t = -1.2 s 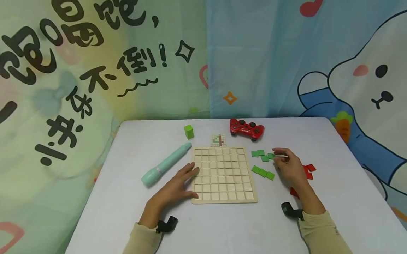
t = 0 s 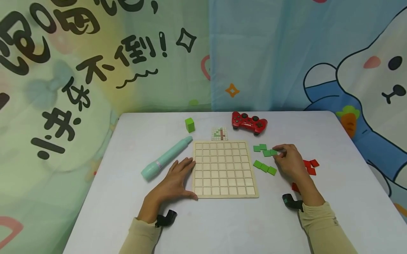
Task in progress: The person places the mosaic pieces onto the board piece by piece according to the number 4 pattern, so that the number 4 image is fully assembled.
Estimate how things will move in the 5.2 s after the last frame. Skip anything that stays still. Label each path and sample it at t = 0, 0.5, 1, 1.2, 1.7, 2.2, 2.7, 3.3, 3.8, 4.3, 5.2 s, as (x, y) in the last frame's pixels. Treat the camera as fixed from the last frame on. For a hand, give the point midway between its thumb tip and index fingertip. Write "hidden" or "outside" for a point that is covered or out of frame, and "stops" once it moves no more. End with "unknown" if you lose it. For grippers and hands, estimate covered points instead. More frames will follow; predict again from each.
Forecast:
green square tile: (273, 152) (274, 151) (242, 142) (231, 142) (227, 145) stops
green square tile: (266, 153) (266, 153) (266, 153) (266, 153) (266, 153) (266, 153) (266, 153) (266, 153) (266, 153) (243, 144) (220, 151)
right hand: (276, 152) (275, 150) (246, 142) (235, 143) (230, 145) (251, 134) (269, 145) (270, 152) (269, 151) (247, 145) (223, 151)

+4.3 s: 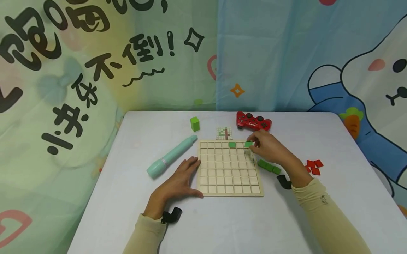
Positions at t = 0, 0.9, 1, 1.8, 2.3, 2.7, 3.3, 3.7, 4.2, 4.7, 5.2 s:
green square tile: (248, 144) (225, 151) stops
lime green square tile: (277, 170) (277, 170) (277, 170) (277, 170) (278, 170) (278, 168) (239, 155) (222, 158) stops
right hand: (252, 145) (228, 151) (228, 150) (281, 167) (283, 171) (283, 169) (245, 155) (228, 157) (226, 157) (271, 155) (274, 167)

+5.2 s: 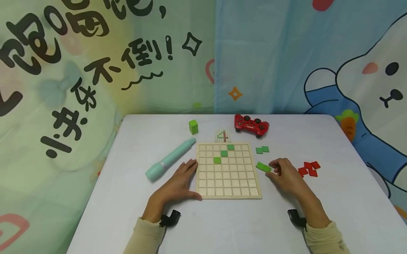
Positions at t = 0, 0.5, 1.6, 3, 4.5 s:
lime green square tile: (267, 169) (268, 167) (213, 166) (209, 168) (209, 168)
green square tile: (259, 150) (259, 150) (259, 150) (259, 150) (251, 153)
right hand: (271, 169) (271, 168) (219, 166) (268, 152) (256, 153)

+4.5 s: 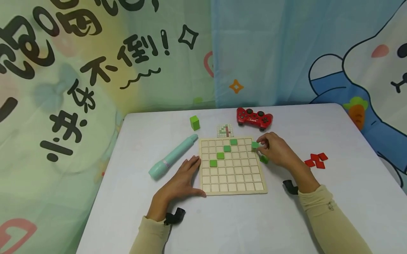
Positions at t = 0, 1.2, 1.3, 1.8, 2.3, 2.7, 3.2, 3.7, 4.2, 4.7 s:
green square tile: (255, 145) (214, 170) stops
lime green square tile: (264, 159) (264, 159) (264, 159) (264, 159) (264, 159) (264, 159) (264, 159) (264, 159) (258, 159) (225, 169)
right hand: (261, 146) (220, 169) (220, 170) (254, 145) (274, 139) (275, 140) (274, 145) (270, 159) (263, 159) (232, 169)

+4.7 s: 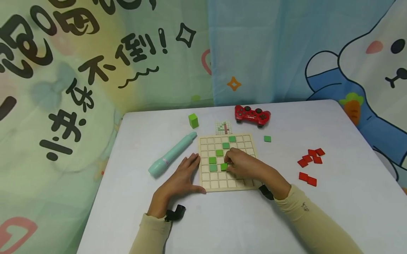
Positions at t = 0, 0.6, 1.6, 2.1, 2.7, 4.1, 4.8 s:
green square tile: (267, 138) (267, 138) (267, 138) (268, 139) (247, 154) (230, 167) (230, 167)
right hand: (231, 166) (230, 163) (274, 138) (274, 140) (253, 153) (250, 158) (330, 145)

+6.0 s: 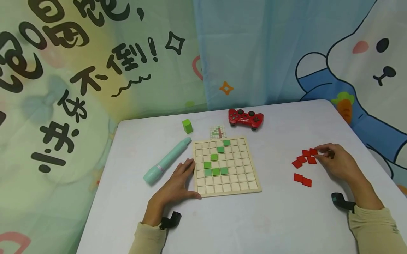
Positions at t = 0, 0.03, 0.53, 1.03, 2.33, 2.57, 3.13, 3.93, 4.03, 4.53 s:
red square tile: (314, 152) (314, 152) (294, 140) (242, 147) (227, 149) stops
right hand: (319, 152) (319, 152) (298, 143) (248, 148) (232, 150) (237, 146) (307, 157) (306, 178) (307, 180) (309, 180)

